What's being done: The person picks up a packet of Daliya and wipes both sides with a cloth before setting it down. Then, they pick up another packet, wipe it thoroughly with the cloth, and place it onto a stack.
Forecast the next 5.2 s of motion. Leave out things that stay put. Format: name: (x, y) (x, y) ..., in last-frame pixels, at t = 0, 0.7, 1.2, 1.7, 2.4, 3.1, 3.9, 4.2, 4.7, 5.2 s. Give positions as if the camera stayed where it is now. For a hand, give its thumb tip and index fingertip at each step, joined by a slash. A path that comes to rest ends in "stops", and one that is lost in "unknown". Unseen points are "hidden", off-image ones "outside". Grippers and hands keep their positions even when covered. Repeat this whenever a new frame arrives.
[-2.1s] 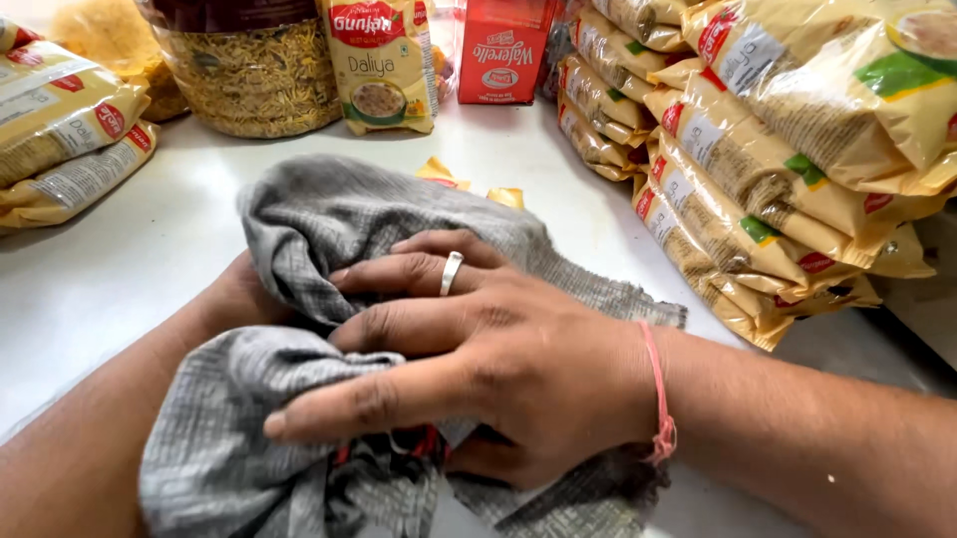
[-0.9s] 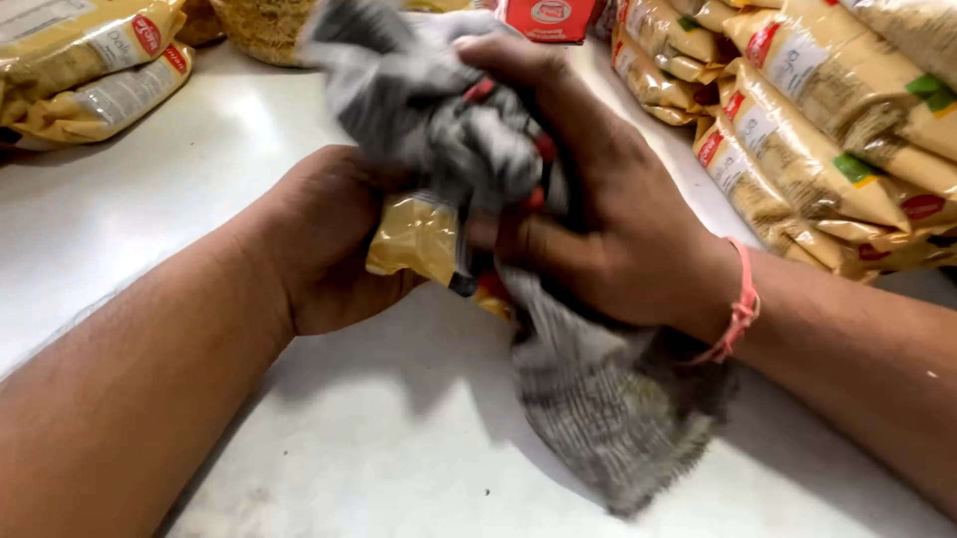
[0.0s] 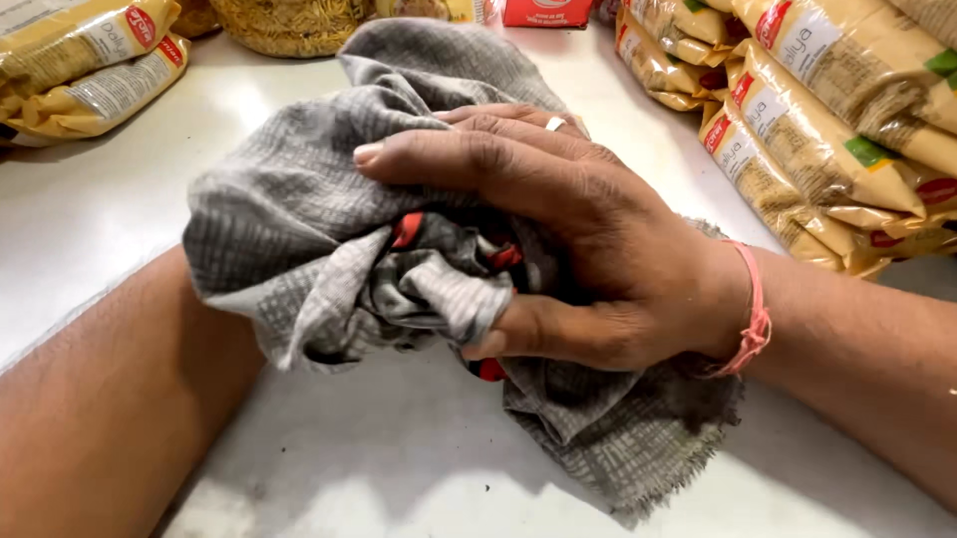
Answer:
yellow Gunjan Daliya packet: hidden (465, 235) (492, 162) (526, 126) (497, 129) (390, 214) (435, 239) (406, 231) (419, 228) (415, 208)
grey checked cloth with red trim: (441, 254) (559, 166) (633, 71) (728, 174) (639, 140) (474, 180) (508, 121) (454, 123) (438, 162) (485, 151)
left hand: (451, 174)/(493, 153) (431, 140)/(489, 112) (422, 87)/(430, 32) (426, 75)/(444, 38) (510, 33)/outside (322, 38)/(464, 32) (402, 58)/(531, 98) (404, 74)/(528, 111) (394, 76)/(503, 114) (405, 62)/(528, 109)
right hand: (480, 305)/(416, 112) (505, 129)/(518, 11) outside (722, 12)/(651, 5) (586, 128)/(542, 108) (478, 182)/(446, 121) (477, 228)/(462, 114) (421, 295)/(411, 93) (469, 353)/(404, 151) (514, 263)/(448, 184)

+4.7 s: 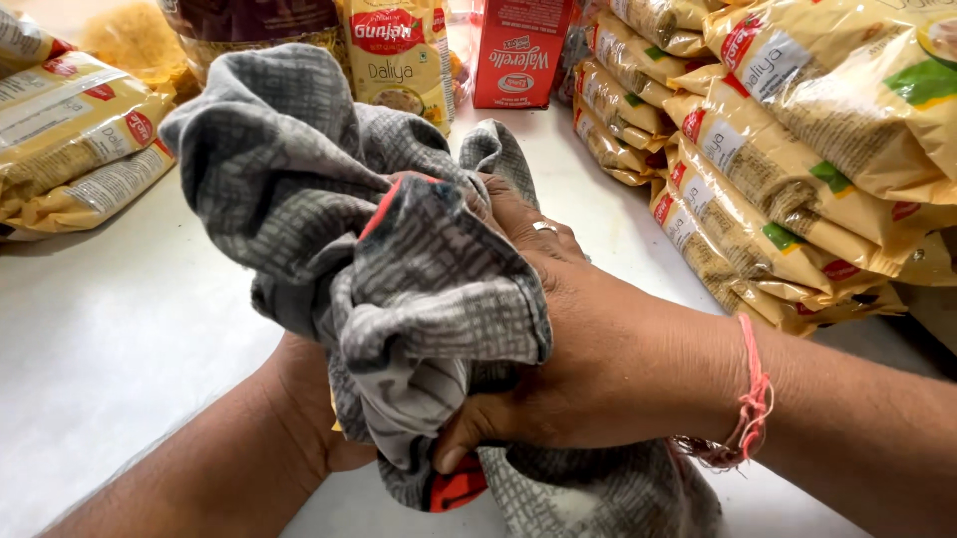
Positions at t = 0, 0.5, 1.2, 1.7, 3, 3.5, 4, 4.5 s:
yellow Gunjan Daliya packet: (396, 329) (392, 317) (386, 315) (398, 313) (378, 314) (412, 306) (398, 341) (398, 324)
grey checked cloth with red trim: (411, 284) (452, 273) (476, 319) (529, 418) (458, 261) (381, 364) (447, 263) (433, 325)
left hand: (370, 197)/(470, 224) (380, 192)/(490, 225) (353, 182)/(480, 205) (371, 189)/(483, 225) (320, 198)/(462, 219) (356, 199)/(469, 254) (349, 190)/(480, 226) (346, 191)/(477, 232)
right hand: (445, 459)/(380, 276) (483, 371)/(421, 303) (514, 282)/(460, 256) (595, 435)/(498, 386) (440, 421)/(397, 226) (440, 426)/(398, 331) (473, 285)/(446, 149) (463, 367)/(425, 209)

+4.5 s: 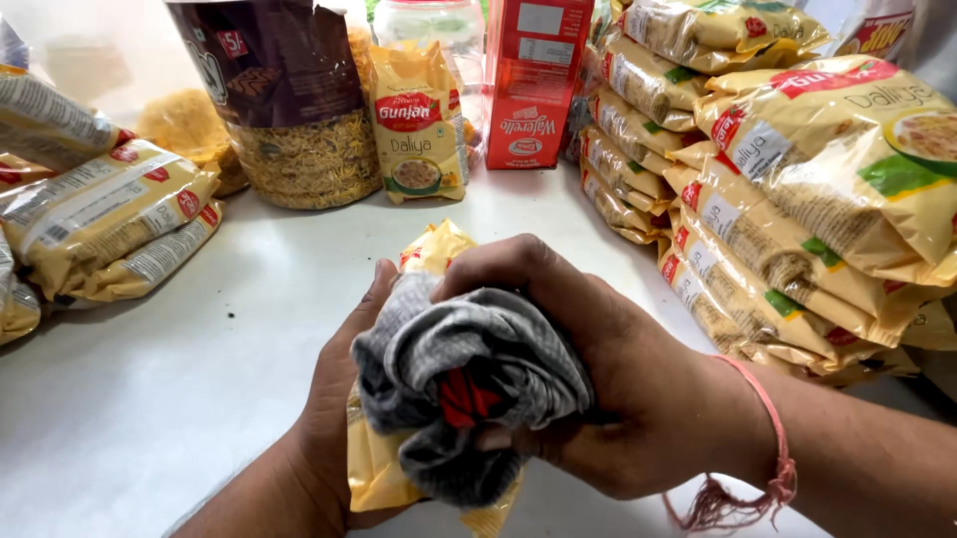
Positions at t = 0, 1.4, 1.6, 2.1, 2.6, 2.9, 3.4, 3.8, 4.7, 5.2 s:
yellow Gunjan Daliya packet: (426, 374) (432, 353) (433, 378) (425, 384) (417, 375) (432, 346) stops
grey checked cloth with red trim: (464, 381) (426, 453) (503, 296) (474, 309) (481, 302) (490, 270) (484, 281) (467, 311) (505, 296) (471, 395)
left hand: (381, 255)/(496, 289) (403, 319)/(430, 269) (410, 318)/(427, 273) (416, 321)/(431, 281) (419, 323)/(427, 256) (402, 297)/(407, 251) (402, 300)/(414, 251) stops
right hand: (490, 418)/(456, 282) (479, 460)/(410, 385) (506, 359)/(480, 269) (490, 401)/(427, 302) (471, 376)/(436, 343) (481, 333)/(458, 297) (484, 346)/(453, 306) (476, 379)/(425, 243) (490, 352)/(474, 279) (479, 429)/(459, 357)

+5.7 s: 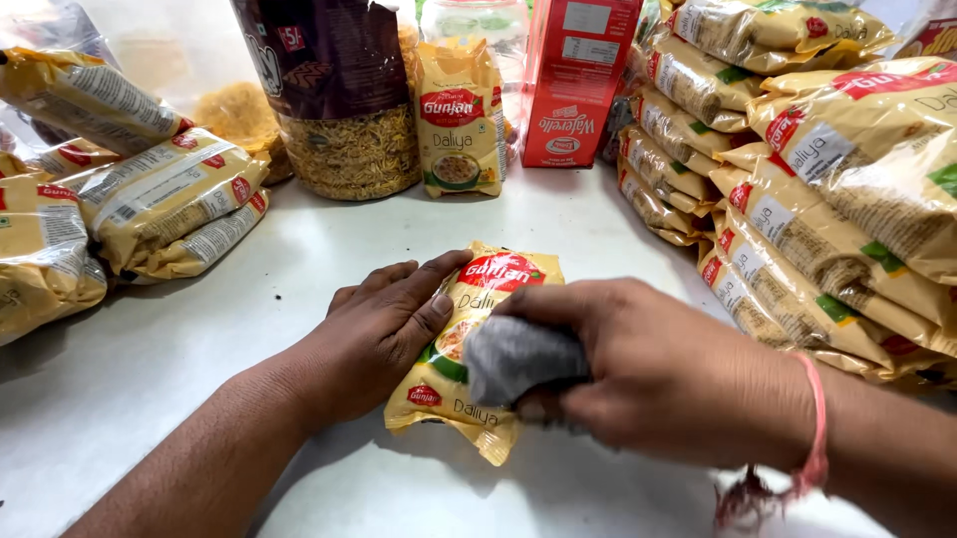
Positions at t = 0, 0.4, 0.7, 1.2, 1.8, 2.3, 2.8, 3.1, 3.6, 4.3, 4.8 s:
grey checked cloth with red trim: (523, 359) (553, 318) (538, 296) (553, 286) (539, 287) (514, 320) (569, 300) (532, 306) (523, 332) (527, 316) (545, 311)
right hand: (518, 409)/(487, 336) (533, 376)/(504, 312) (577, 342)/(568, 246) (539, 337)/(537, 245) (516, 367)/(501, 260) (519, 397)/(466, 322) (541, 312)/(507, 262) (532, 362)/(489, 290) (528, 382)/(483, 313) (538, 378)/(485, 319) (535, 364)/(498, 303)

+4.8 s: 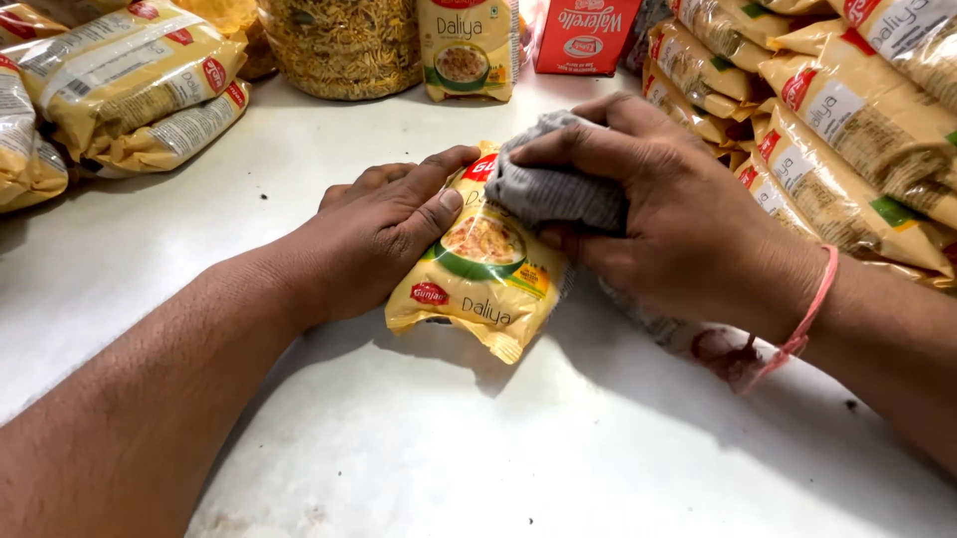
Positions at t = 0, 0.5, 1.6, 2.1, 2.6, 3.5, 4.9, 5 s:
yellow Gunjan Daliya packet: (481, 254) (482, 255) (478, 260) (470, 249) (478, 246) (477, 239) (486, 234) (485, 233)
grey checked cloth with red trim: (561, 187) (557, 195) (529, 237) (516, 285) (488, 352) (484, 339) (492, 285) (514, 268)
left hand: (460, 199)/(468, 151) (460, 202)/(471, 153) (460, 205)/(467, 157) (457, 203)/(466, 153) (454, 201)/(468, 149) (450, 196)/(464, 141) (455, 194)/(471, 131) (456, 193)/(470, 130)
right hand: (545, 253)/(505, 175) (544, 261)/(506, 184) (536, 311)/(480, 230) (523, 370)/(457, 294) (540, 424)/(473, 413) (532, 408)/(462, 387) (531, 363)/(457, 325) (532, 346)/(462, 283)

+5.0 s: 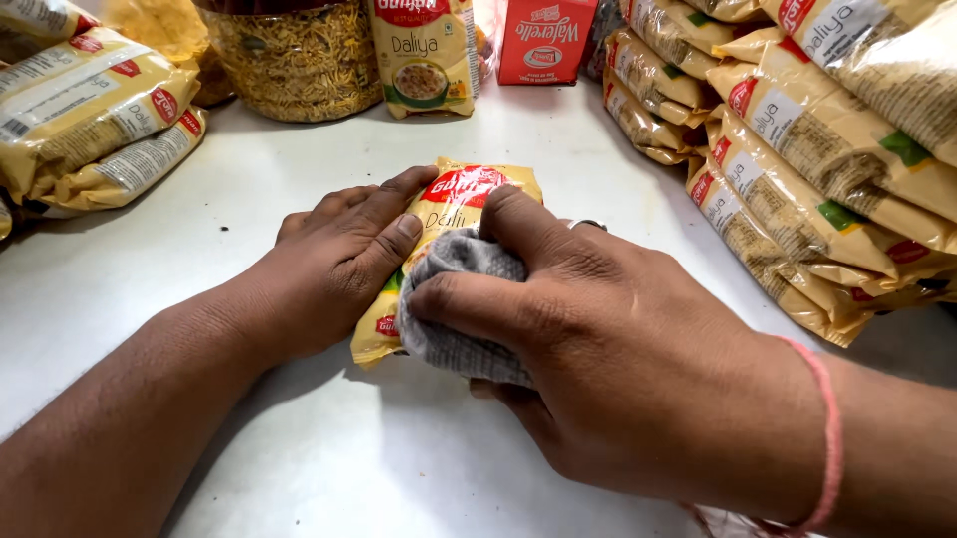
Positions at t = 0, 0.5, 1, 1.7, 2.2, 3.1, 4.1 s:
yellow Gunjan Daliya packet: (449, 262) (449, 264) (446, 267) (438, 281) (435, 273) stops
grey checked cloth with red trim: (467, 306) (473, 347) (431, 437) (461, 278) (454, 278) (460, 263) (453, 284)
right hand: (489, 383)/(414, 326) (508, 414)/(429, 349) (493, 485)/(395, 430) (472, 325)/(428, 232) (463, 349)/(402, 256) (459, 355)/(395, 261) (459, 346)/(407, 248)

